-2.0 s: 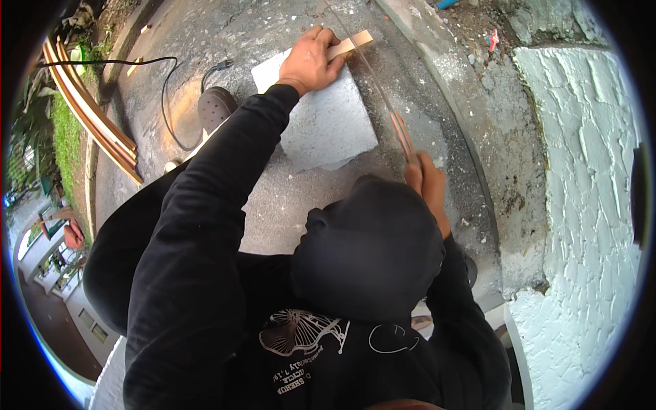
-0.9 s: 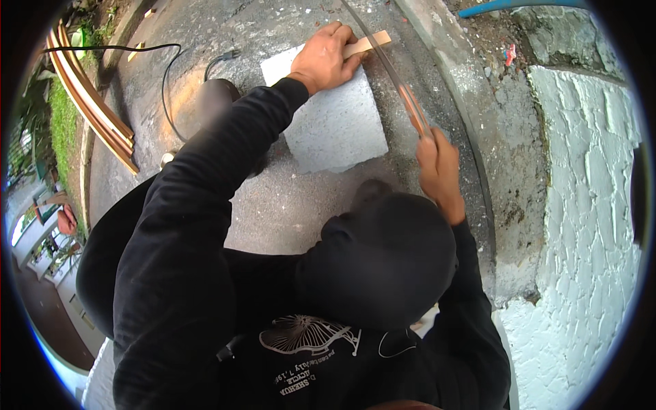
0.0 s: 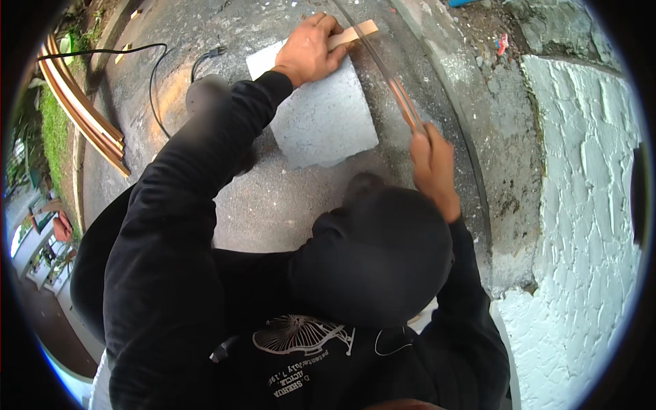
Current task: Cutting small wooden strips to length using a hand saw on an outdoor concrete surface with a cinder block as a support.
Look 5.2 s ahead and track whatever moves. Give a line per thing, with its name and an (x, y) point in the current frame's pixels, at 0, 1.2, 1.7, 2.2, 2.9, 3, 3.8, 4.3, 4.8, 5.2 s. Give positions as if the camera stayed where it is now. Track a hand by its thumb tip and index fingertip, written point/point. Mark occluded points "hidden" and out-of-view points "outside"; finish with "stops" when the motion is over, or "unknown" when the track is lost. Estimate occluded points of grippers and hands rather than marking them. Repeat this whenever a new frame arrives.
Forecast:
hand saw with orange handle: (390, 80) (406, 116) (412, 121) (407, 107) (387, 70) (407, 113) (385, 67) (399, 110) (389, 70) (401, 108)
light wooden strip: (269, 77) (271, 76) (275, 78) (272, 76) (274, 71) (272, 75) (276, 89) (282, 82) (281, 79) (277, 80)
left hand: (345, 47)/(336, 34) (343, 47)/(337, 34) (345, 46)/(338, 33) (344, 41)/(335, 28) (345, 44)/(337, 33) (342, 40)/(334, 28) (362, 66)/(353, 51) (359, 62)/(353, 47) (357, 57)/(351, 44) (353, 58)/(348, 44)
right hand: (414, 136)/(416, 140) (426, 169)/(426, 173) (430, 168)/(429, 168) (431, 161)/(430, 167) (408, 120)/(410, 128) (429, 167)/(426, 172) (402, 123)/(405, 131) (411, 161)/(414, 165) (402, 121)/(406, 130) (419, 165)/(421, 170)

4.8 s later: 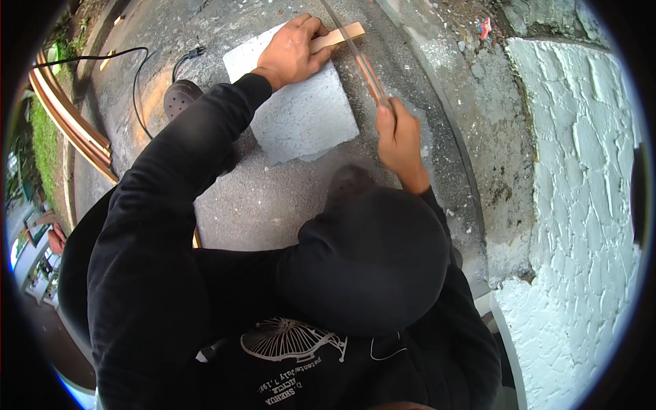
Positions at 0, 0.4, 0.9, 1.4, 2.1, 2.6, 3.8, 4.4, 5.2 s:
hand saw with orange handle: (360, 57) (376, 95) (366, 73) (359, 48) (377, 99) (374, 92) (351, 47) (362, 71) (349, 54)
light wooden strip: (252, 78) (249, 79) (250, 79) (255, 76) (249, 81) (250, 80) (251, 78) (243, 105) (244, 98)
left hand: (327, 48)/(320, 35) (323, 49)/(317, 36) (326, 45)/(316, 33) (329, 40)/(319, 29) (319, 44)/(311, 32) (318, 43)/(310, 31) (322, 43)/(312, 31) (336, 67)/(328, 55) (330, 59)/(321, 45)
right hand: (377, 108)/(383, 118) (399, 151)/(402, 157) (392, 127)/(397, 136) (389, 98)/(393, 110) (401, 158)/(403, 166) (398, 151)/(402, 161) (377, 95)/(384, 105) (383, 123)/(383, 129) (368, 110)/(373, 112)

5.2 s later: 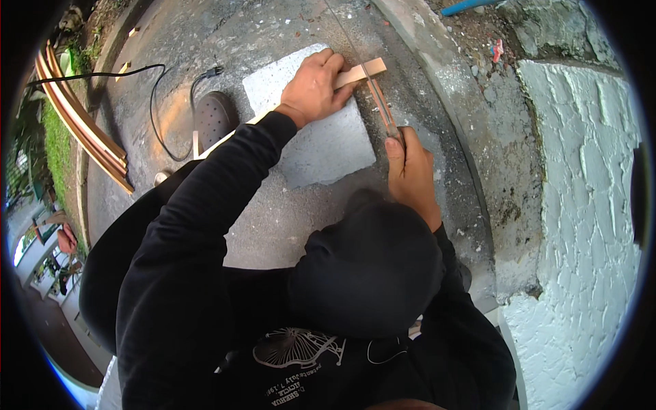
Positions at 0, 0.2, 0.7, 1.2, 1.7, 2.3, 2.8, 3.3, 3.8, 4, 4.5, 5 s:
hand saw with orange handle: (370, 82) (392, 143) (398, 150) (436, 172) (416, 164) (422, 127) (426, 142) (425, 144) (429, 147) (429, 146) (420, 150) (419, 146)
light wooden strip: (264, 117) (266, 116) (267, 116) (263, 117) (281, 110) (216, 115) (180, 120) (170, 123) (176, 115) stops
light wooden strip: (212, 248) (212, 248) (212, 248) (212, 248) (212, 248) (212, 248) (212, 248) (212, 248) (190, 199) (192, 196) (175, 156) (212, 133)
left hand: (351, 85)/(343, 70) (352, 86)/(343, 72) (349, 82)/(339, 68) (353, 90)/(344, 76) (363, 84)/(368, 67) (211, 25)/outside (230, 81)/(240, 51) (219, 75)/(207, 43) (220, 181)/(206, 179) (221, 182)/(213, 167) (248, 102)/(269, 83) (294, 96)/(288, 71)
right hand: (387, 139)/(391, 140) (405, 197)/(407, 194) (412, 199)/(412, 204) (438, 221)/(435, 216) (403, 216)/(415, 210) (395, 184)/(407, 174) (409, 197)/(425, 197) (410, 199)/(424, 195) (411, 201)/(427, 197) (410, 201)/(427, 198) (402, 201)/(418, 196) (399, 193)/(413, 185)

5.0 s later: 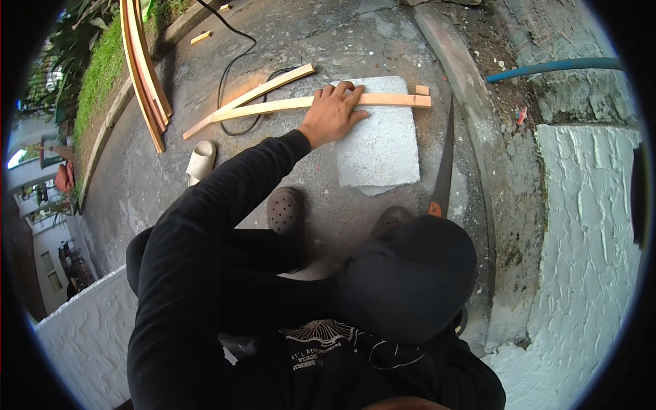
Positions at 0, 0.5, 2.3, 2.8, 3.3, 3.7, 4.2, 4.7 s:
hand saw with orange handle: (442, 190) (438, 194) (433, 146) stops
light wooden strip: (315, 101) (349, 114) (339, 112) stops
left hand: (361, 112)/(360, 91) (362, 121)/(366, 105) (408, 119)/(405, 106) (407, 120)/(408, 106) stops
right hand: (416, 228)/(430, 224) (412, 253)/(424, 248) (444, 197)/(434, 201) stops

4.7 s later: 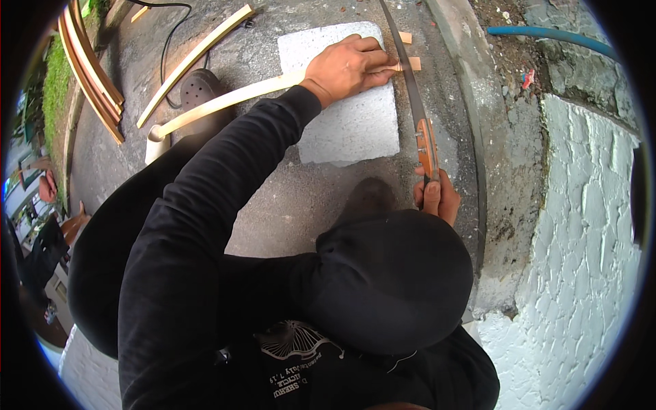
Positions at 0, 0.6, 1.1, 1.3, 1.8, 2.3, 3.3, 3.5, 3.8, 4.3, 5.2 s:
hand saw with orange handle: (418, 113) (417, 115) (421, 154) (421, 152) (413, 148) (418, 147) (418, 143) (421, 147) (414, 136) (410, 106) (405, 96)
light wooden strip: (286, 80) (285, 80) (285, 81) (284, 79) (284, 80) (285, 79) (286, 79) (287, 79) (289, 76) (287, 76) (283, 62)
left hand: (388, 75)/(390, 61) (386, 76)/(390, 61) (385, 75)/(391, 63) (384, 73)/(390, 60) (384, 71)/(388, 57) (384, 70)/(389, 56) (381, 69)/(388, 55) (382, 71)/(389, 57) (387, 71)/(389, 60) (379, 66)/(385, 53) (373, 44)/(375, 32)
right hand: (431, 180)/(418, 172) (427, 180)/(417, 173) (426, 212)/(421, 204) (426, 209)/(419, 204) (420, 205)/(413, 203) (425, 205)/(415, 203) (421, 206)/(411, 203) (441, 211)/(423, 206) (417, 195)/(415, 197) (414, 168)/(412, 176) (406, 161)/(408, 162)

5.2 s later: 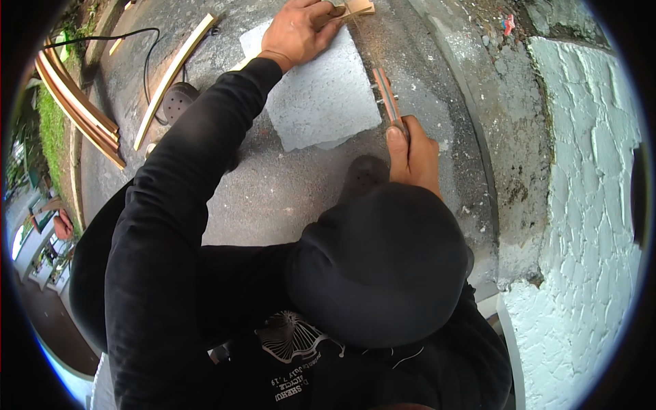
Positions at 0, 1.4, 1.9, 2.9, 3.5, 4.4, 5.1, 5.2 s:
hand saw with orange handle: (375, 67) (378, 62) (392, 86) (398, 69) (380, 28) (374, 45) (382, 59) (380, 61)
light wooden strip: (252, 60) (252, 69) (254, 70) (254, 66) (259, 59) (252, 62) (262, 69) (263, 73)
left hand: (336, 24)/(336, 12) (340, 27)/(336, 20) (345, 27)/(340, 21) (348, 27)/(344, 18) (344, 24)/(342, 15) (338, 25)/(326, 16) (353, 46)/(344, 32) (358, 53)/(349, 38)
right hand: (388, 133)/(393, 134) (398, 119)/(397, 130) (412, 134)/(410, 151) (429, 131)/(425, 146) (400, 81)/(403, 96) (398, 102)/(404, 103) (394, 117)/(396, 120) (390, 123)/(392, 127)

